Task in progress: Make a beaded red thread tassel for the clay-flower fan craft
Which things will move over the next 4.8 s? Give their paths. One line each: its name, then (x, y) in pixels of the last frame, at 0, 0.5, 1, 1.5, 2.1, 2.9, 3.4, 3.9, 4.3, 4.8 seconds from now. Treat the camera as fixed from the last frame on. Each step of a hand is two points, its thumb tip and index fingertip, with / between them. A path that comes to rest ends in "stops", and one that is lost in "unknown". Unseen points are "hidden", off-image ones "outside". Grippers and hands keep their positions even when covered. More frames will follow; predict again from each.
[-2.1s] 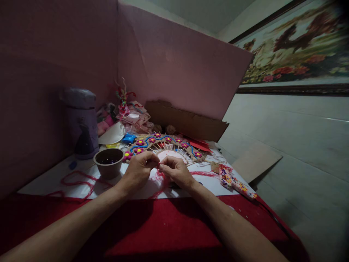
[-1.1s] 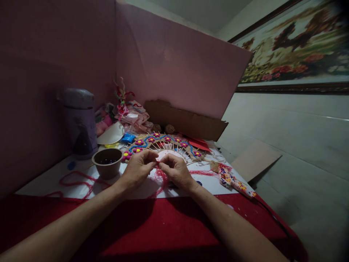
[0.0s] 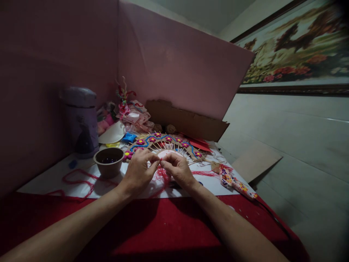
left hand: (159, 160)/(161, 164) (158, 162)/(159, 165) (161, 160)/(161, 160) (161, 160)/(161, 161) (156, 154)/(155, 155) (160, 165)/(160, 169) (158, 159)/(159, 160) (161, 164)/(159, 167) (159, 167)/(157, 167) (160, 167)/(162, 164)

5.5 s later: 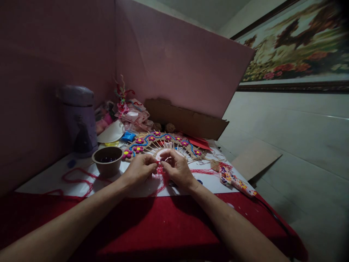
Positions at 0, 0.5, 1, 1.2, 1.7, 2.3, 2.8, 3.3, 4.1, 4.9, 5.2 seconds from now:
left hand: (160, 166)/(158, 170) (161, 164)/(160, 165) (163, 161)/(157, 169) (161, 157)/(154, 164) (163, 158)/(154, 168) (163, 159)/(162, 161) (163, 164)/(157, 168) (163, 165)/(161, 165) (166, 163)/(161, 169) (164, 162)/(163, 166) (161, 164)/(156, 169)
right hand: (163, 162)/(160, 159) (162, 160)/(162, 157) (162, 167)/(157, 160) (173, 152)/(169, 148) (162, 156)/(161, 160) (166, 152)/(168, 158) (167, 151)/(169, 155) (167, 151)/(169, 155) (166, 152)/(168, 156) (168, 151)/(170, 154) (169, 150)/(170, 154)

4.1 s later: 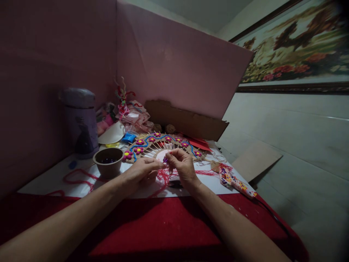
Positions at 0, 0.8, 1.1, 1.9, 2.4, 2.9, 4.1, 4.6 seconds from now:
purple bead: (165, 160) (167, 158) (167, 158) hidden hidden hidden (172, 156) hidden
left hand: (166, 164)/(161, 170) (164, 163)/(163, 167) (161, 165)/(156, 170) (164, 162)/(163, 164) (163, 167)/(163, 167) (163, 167)/(161, 168) (158, 162)/(161, 160) (164, 157)/(166, 158)
right hand: (167, 153)/(168, 157) (169, 152)/(170, 155) (169, 151)/(170, 155) (164, 156)/(165, 159) (168, 152)/(169, 156) (168, 152)/(170, 156) (179, 144)/(181, 149) (161, 160)/(162, 153)

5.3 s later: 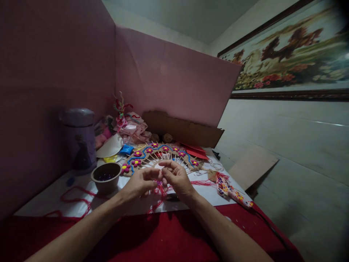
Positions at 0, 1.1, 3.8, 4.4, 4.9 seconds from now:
red thread strand: (160, 180) (147, 180) hidden (146, 181) (149, 180)
red paper sheet: (196, 153) (196, 153) (190, 137) (193, 144) (193, 144)
left hand: (161, 187)/(165, 178) (144, 180)/(143, 182) unknown
right hand: (161, 169)/(160, 165) (167, 163)/(166, 169) (196, 145)/(197, 146) (180, 170)/(174, 161) (178, 172)/(169, 155)

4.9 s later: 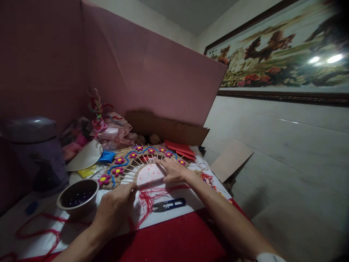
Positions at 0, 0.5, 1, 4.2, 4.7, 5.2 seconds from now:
red thread strand: (133, 195) (142, 194) (144, 196) hidden (138, 210) (138, 210)
clay-flower fan: (145, 162) (145, 159) (164, 138) (193, 131) (192, 133) (191, 134)
left hand: (133, 191)/(135, 192) (138, 196)/(143, 198) (138, 198)/(144, 202) unknown
right hand: (165, 179)/(155, 161) (165, 171)/(158, 161) (185, 154)/(178, 141) (205, 163)/(208, 151) stops

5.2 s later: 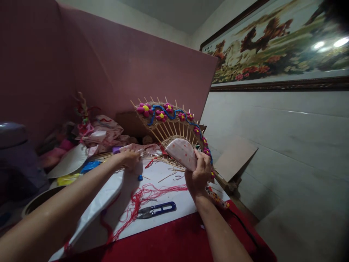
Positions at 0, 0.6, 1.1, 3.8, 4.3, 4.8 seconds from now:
clay-flower fan: (176, 131) (174, 132) (175, 132) (179, 128) (180, 128) (195, 123)
bundle of bamboo sticks: (104, 156) (135, 144) (133, 139) hidden hidden hidden
pink fabric scrap: (140, 145) (148, 142) (145, 134) hidden hidden hidden
right hand: (192, 164)/(194, 149) (191, 164)/(193, 150) (192, 164)/(193, 150) (195, 163)/(198, 149) (196, 162)/(198, 149) (204, 159)/(209, 148)

